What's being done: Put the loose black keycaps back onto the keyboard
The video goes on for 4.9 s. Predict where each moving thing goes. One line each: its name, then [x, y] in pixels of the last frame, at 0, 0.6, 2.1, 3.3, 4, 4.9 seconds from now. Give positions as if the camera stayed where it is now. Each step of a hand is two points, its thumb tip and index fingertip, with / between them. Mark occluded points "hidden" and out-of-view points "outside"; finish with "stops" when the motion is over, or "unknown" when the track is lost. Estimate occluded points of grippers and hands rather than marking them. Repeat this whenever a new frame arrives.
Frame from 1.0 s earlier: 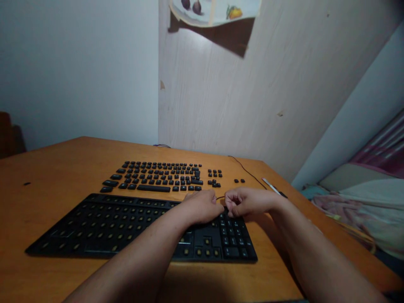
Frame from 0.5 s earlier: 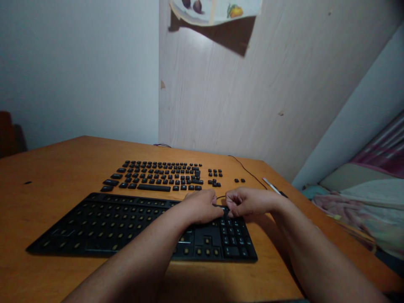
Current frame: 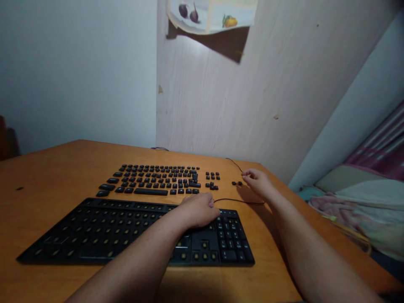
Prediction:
small black keycap: [234, 183] [234, 184] [218, 190] [227, 212] [228, 215] [228, 216]
left hand: [214, 212]/[211, 210] [214, 211]/[212, 210] [217, 190]/[214, 197] [222, 206]/[220, 210] [224, 213]/[227, 217] [226, 213]/[226, 218]
right hand: [243, 177]/[241, 177] [235, 186]/[233, 185] [220, 195]/[216, 193] [237, 218]/[234, 219] [235, 218]/[235, 217] [232, 219]/[237, 214]

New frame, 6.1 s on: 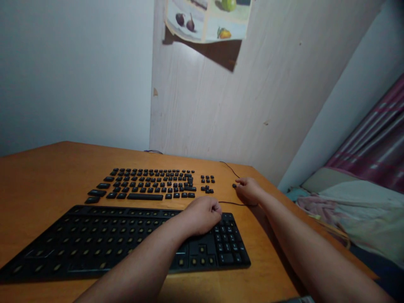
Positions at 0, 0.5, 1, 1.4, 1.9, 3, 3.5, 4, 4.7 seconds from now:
small black keycap: [234, 185] [234, 187] [229, 207] [230, 217] [230, 218] [232, 217] [227, 222] stops
left hand: [215, 216]/[221, 219] [215, 216]/[221, 219] [217, 216]/[221, 219] [217, 216]/[221, 218] [216, 216]/[222, 218] [217, 216]/[222, 218] [213, 207]/[218, 206] [206, 189]/[208, 187] [188, 166]/[187, 163]

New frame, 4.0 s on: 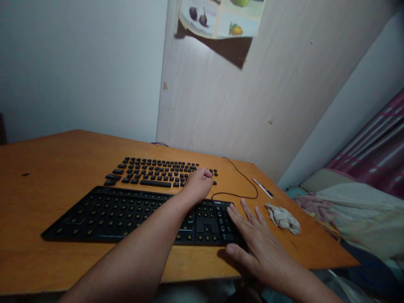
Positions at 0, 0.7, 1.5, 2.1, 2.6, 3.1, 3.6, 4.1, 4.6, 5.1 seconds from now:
black arrow keycap: [207, 180] [207, 180] [207, 180] [207, 180] [207, 180] [207, 180] [207, 179] [207, 178] [208, 182] [201, 217]
left hand: [210, 180]/[212, 178] [196, 157]/[195, 155] [146, 170]/[143, 166] [196, 184]/[195, 185] [205, 180]/[203, 178] [207, 182]/[205, 179] [206, 182]/[204, 180] [206, 180]/[204, 179] [207, 186]/[207, 181] [199, 223]/[200, 215]
right hand: [228, 252]/[227, 210] [221, 262]/[216, 216] [237, 170]/[232, 178] [233, 174]/[229, 183] [233, 174]/[228, 181] [231, 175]/[227, 183] stops

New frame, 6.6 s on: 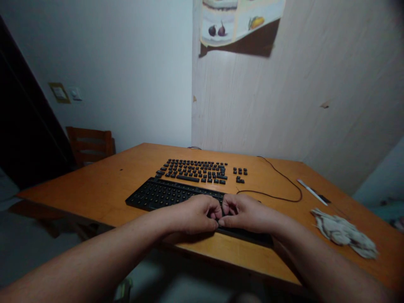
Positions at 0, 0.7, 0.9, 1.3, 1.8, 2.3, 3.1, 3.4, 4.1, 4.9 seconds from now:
left hand: [216, 227]/[219, 226] [214, 204]/[216, 206] [216, 177]/[217, 179] [210, 158]/[212, 158] [206, 160]/[209, 160] [207, 161]/[210, 161] [208, 163]/[210, 163] [208, 163]/[210, 164] [209, 163]/[210, 165] [211, 165]/[212, 166]
right hand: [224, 223]/[228, 217] [224, 221]/[226, 224] [226, 221]/[222, 224] [226, 224]/[220, 227] [225, 224]/[223, 228] [225, 226]/[221, 230] [224, 226]/[225, 234] [224, 226]/[224, 234] [226, 223]/[225, 230] [222, 225]/[228, 235]

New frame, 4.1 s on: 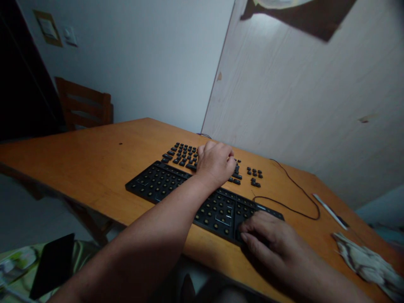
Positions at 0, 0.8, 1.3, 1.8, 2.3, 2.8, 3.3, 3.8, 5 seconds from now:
black arrow keycap: [253, 183] [253, 183] [253, 183] [253, 183] [253, 183] [253, 183] [253, 183] [253, 183] [253, 197]
right hand: [247, 235]/[245, 243] [242, 237]/[249, 250] [258, 228]/[252, 234] [257, 243]/[245, 250] [258, 239]/[243, 240] [277, 189]/[272, 188] [263, 184]/[259, 182] [255, 185]/[254, 184] [255, 199]/[256, 202]

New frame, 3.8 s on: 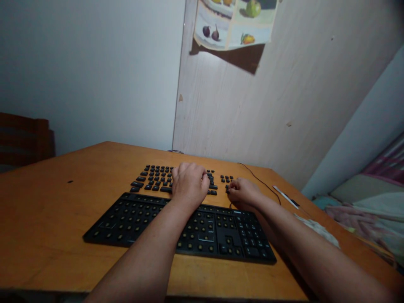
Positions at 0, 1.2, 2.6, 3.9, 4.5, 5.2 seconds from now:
black arrow keycap: [228, 191] [229, 206] [231, 249] stops
right hand: [231, 192]/[229, 191] [231, 208]/[233, 209] [235, 252]/[241, 257] [246, 227]/[237, 230] [229, 187]/[229, 188] [231, 187]/[230, 188]

